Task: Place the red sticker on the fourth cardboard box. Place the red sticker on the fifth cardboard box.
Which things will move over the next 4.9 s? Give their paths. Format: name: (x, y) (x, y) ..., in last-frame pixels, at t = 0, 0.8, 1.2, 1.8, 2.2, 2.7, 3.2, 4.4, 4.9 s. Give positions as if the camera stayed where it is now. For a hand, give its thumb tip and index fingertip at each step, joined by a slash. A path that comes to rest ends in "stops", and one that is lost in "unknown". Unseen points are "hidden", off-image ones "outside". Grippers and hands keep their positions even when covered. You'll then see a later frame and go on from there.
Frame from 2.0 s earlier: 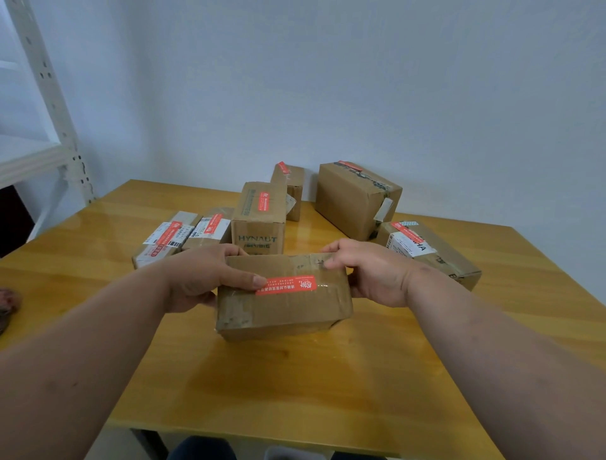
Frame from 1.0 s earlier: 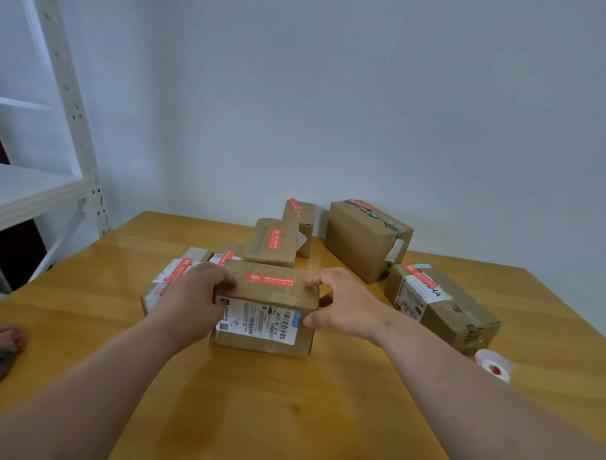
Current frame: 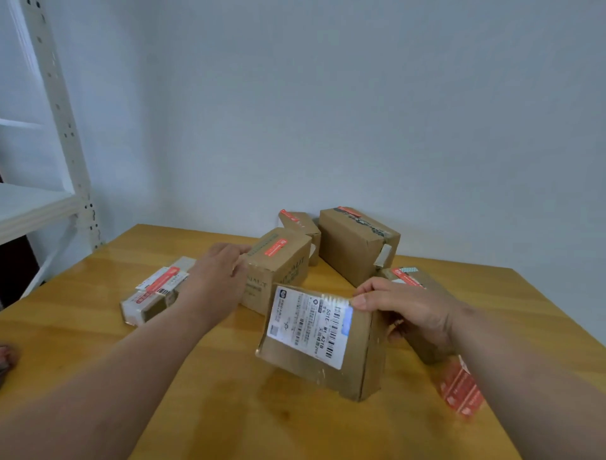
taped cardboard box with blue-marked shipping label: (324, 340) (306, 288) (318, 276) stops
cardboard box with yellow-marked shipping label: (300, 230) (300, 230) (296, 224) (299, 213) (309, 175) (324, 251) (317, 375) (321, 385) (323, 385)
red sticker: (290, 216) (290, 216) (290, 216) (296, 196) (315, 149) (304, 220) (290, 354) (299, 337) (311, 335)
left hand: (243, 253)/(249, 241) (281, 244)/(279, 246) (280, 221)/(274, 219) (284, 211)/(281, 217) (312, 184)/(313, 187) (281, 218)/(279, 225) (278, 339)/(268, 355) (285, 339)/(272, 343) (288, 352)/(286, 345)
right hand: (349, 307)/(349, 303) (316, 256)/(320, 251) (306, 231)/(312, 226) (304, 222)/(304, 225) (306, 167)/(323, 189) (343, 280)/(350, 231) (352, 403)/(338, 327) (338, 377)/(325, 311) (332, 330)/(335, 345)

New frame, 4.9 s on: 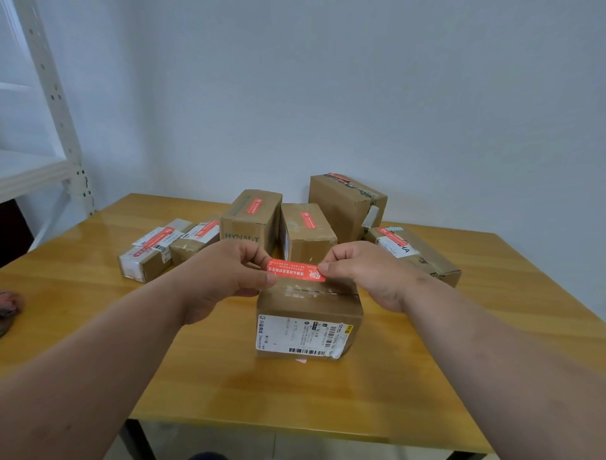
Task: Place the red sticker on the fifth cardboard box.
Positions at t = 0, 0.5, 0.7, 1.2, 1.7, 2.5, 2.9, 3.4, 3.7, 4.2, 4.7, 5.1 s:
red sticker: (296, 271) (300, 272) (302, 273) (303, 274) (310, 285) (297, 406) outside outside outside outside hidden hidden
left hand: (275, 283)/(274, 278) (266, 265)/(275, 277) (276, 263)/(272, 279) (284, 244)/(284, 275) (306, 282)/(306, 286) (319, 417)/(302, 403) (296, 459)/outside outside outside outside/(280, 455) outside outside
right hand: (316, 266)/(318, 278) (322, 269)/(322, 276) (323, 267)/(323, 276) (321, 266)/(323, 276) (314, 281)/(315, 285) (305, 415)/(307, 402) outside outside outside outside outside (359, 446)/(349, 447)

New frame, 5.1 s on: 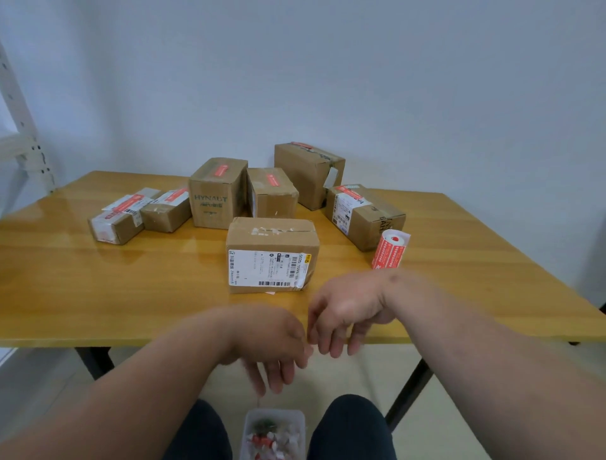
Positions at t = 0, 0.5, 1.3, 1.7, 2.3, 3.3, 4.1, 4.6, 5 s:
sheet of red stickers: (389, 252) (390, 255) (389, 251) (387, 231) (364, 248) (349, 270) (329, 272) (323, 269) (334, 269)
left hand: (303, 353)/(304, 362) (352, 278)/(351, 286) (363, 275)/(364, 281) (361, 249)/(367, 251) (354, 228)/(350, 229) (336, 239)/(329, 248) (331, 234)/(324, 249) (327, 233)/(321, 250) (328, 224)/(326, 229)
right hand: (317, 336)/(310, 339) (399, 247)/(408, 238) (390, 244)/(397, 247) (385, 222)/(392, 228) (361, 236)/(363, 233) (333, 240)/(341, 246) (327, 245)/(338, 248) (324, 242)/(337, 245) (326, 247)/(335, 249)

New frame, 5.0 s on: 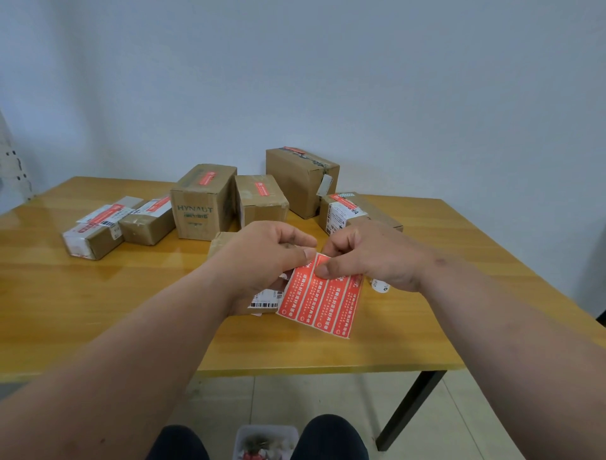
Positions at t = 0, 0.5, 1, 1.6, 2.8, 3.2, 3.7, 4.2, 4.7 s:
red sticker: hidden hidden hidden hidden (292, 276) (298, 277) (297, 274) (293, 279) (295, 263)
left hand: (316, 245)/(314, 250) (311, 250)/(302, 270) (306, 248)/(301, 269) (311, 260)/(306, 265) (312, 251)/(306, 255) (311, 264)/(307, 263) (312, 271)/(307, 255) (309, 258)/(302, 247) (303, 272)/(297, 245)
right hand: (314, 271)/(324, 272) (309, 268)/(323, 274) (304, 272)/(314, 274) (303, 279)/(312, 280) (302, 289)/(304, 284) (302, 285)/(308, 285) (298, 287)/(305, 282) (301, 288)/(306, 280) (302, 284)/(307, 276)

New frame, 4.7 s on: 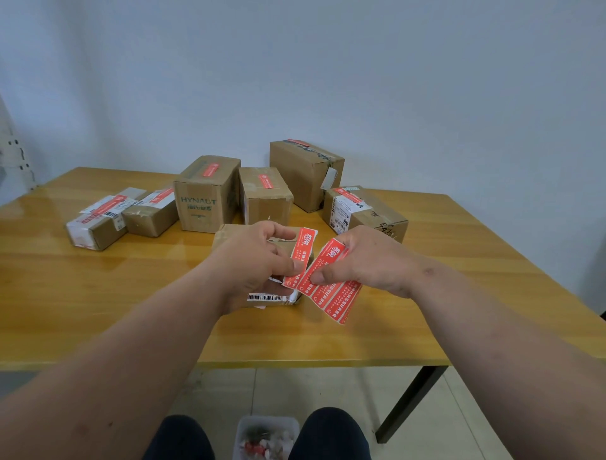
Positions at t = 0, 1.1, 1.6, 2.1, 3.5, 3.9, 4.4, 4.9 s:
sheet of red stickers: (330, 284) (351, 284) (360, 292) stops
red sticker: (300, 256) (296, 256) (294, 251) (282, 235) (273, 259) (251, 230) (263, 223) (274, 220)
white sticker backing strip: hidden hidden hidden hidden (268, 270) (311, 264) (336, 288) (325, 273)
left hand: (309, 265)/(302, 238) (299, 258)/(298, 244) (300, 248)/(299, 240) (294, 228)/(298, 222) (266, 228)/(272, 238) (232, 209)/(240, 212) (247, 209)/(254, 213) (255, 217)/(261, 219)
right hand: (307, 278)/(313, 270) (352, 248)/(349, 235) (313, 225)/(312, 241) (297, 227)/(295, 234) (278, 240)/(285, 252) (334, 261)/(341, 270) (325, 264)/(340, 272) (321, 250)/(338, 256)

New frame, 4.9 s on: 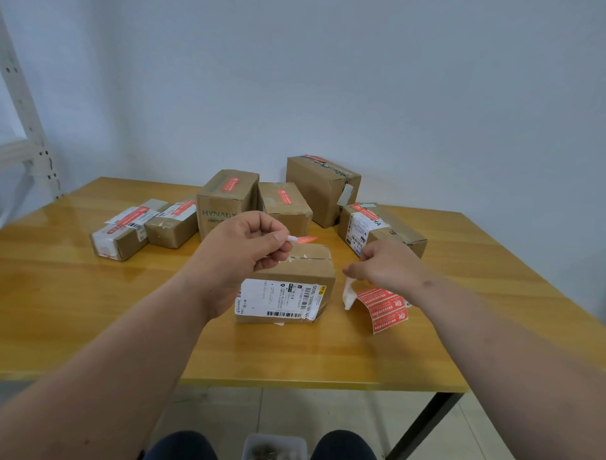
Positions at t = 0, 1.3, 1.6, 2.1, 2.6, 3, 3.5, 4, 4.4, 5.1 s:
red sticker: (301, 239) (306, 240) (299, 234) (294, 237) (282, 243) (277, 241) (276, 249) (277, 256) stops
white sticker backing strip: (349, 293) (406, 325) (406, 325) (406, 325) hidden hidden hidden hidden hidden hidden
left hand: (282, 235)/(288, 237) (278, 243)/(295, 246) (280, 241)/(283, 228) (283, 230)/(279, 233) (276, 239)/(278, 235) (269, 236)/(266, 241) (265, 240)/(269, 244) (265, 246)/(263, 250) (267, 248)/(264, 253) (265, 248)/(261, 248)
right hand: (343, 268)/(361, 275) (317, 230)/(321, 235) (314, 228)/(316, 231) (295, 217)/(295, 227) (289, 242)/(287, 238) (284, 239)/(285, 237) (284, 239)/(279, 242) (286, 250)/(284, 249) (284, 251)/(284, 251) (286, 251)/(289, 249)

